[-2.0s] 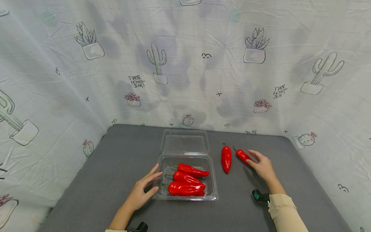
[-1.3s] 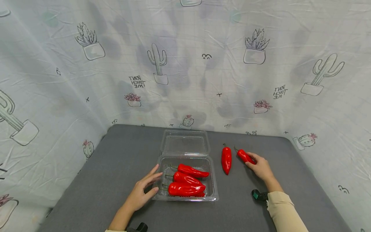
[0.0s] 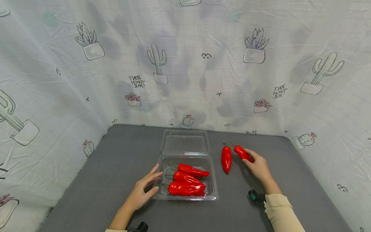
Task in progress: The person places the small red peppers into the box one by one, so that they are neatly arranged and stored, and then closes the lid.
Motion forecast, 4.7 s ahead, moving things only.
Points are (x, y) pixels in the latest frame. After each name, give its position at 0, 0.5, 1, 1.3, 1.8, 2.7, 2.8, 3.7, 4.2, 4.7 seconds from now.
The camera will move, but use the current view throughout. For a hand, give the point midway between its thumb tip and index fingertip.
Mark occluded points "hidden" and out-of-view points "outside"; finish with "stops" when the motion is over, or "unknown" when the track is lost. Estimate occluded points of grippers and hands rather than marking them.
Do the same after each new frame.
small red pepper: (243, 154) (237, 153) (229, 152) (224, 154) (215, 156) (197, 165) (195, 167) (185, 176) stops
right hand: (242, 155) (236, 155) (228, 155) (222, 156) (213, 158) (194, 167) (192, 170) (182, 178) (181, 178) (185, 173)

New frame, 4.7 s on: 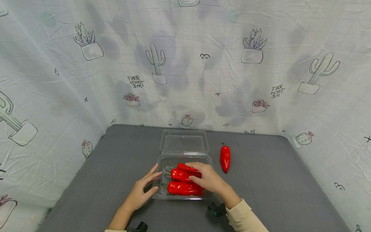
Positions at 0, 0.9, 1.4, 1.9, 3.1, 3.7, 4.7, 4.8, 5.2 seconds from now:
small red pepper: (225, 158) (225, 158) (225, 158) (224, 158) (225, 158) (225, 155) (208, 149) (205, 151) (197, 156)
right hand: (185, 173) (210, 157) (223, 155) (226, 156) (226, 157) (225, 155) (208, 150) (205, 152) (197, 158)

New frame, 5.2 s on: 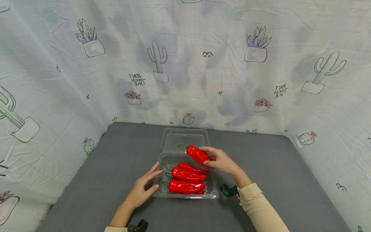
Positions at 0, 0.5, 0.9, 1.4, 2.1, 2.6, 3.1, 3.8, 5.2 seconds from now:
small red pepper: (199, 156) (195, 161) stops
right hand: (198, 157) (194, 161) (192, 164) (190, 166) (190, 164) (191, 162) (192, 161) (201, 155) (208, 144)

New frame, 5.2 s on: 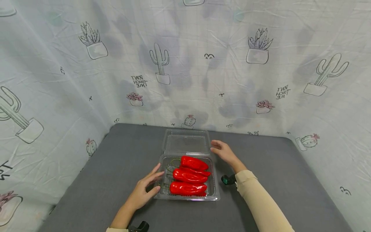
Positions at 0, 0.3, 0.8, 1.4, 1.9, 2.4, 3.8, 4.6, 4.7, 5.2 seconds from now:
clear plastic box with hinged lid: (187, 161) (187, 161) (187, 161) (187, 160) (187, 158) (187, 157) (187, 162) (187, 171) (187, 173) (187, 175)
right hand: (209, 146) (209, 145) (208, 144) (209, 141) (211, 140) (212, 142) (215, 151) (217, 162) (217, 163) (216, 169)

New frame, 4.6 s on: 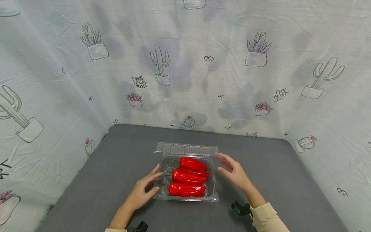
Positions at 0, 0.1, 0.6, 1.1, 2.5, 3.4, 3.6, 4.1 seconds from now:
left hand: (158, 181) (157, 181) (157, 181) (157, 181) (161, 183) (159, 182) (155, 181) (152, 197)
right hand: (216, 163) (216, 164) (215, 169) (214, 172) (209, 183) (208, 183) (213, 183) (212, 200)

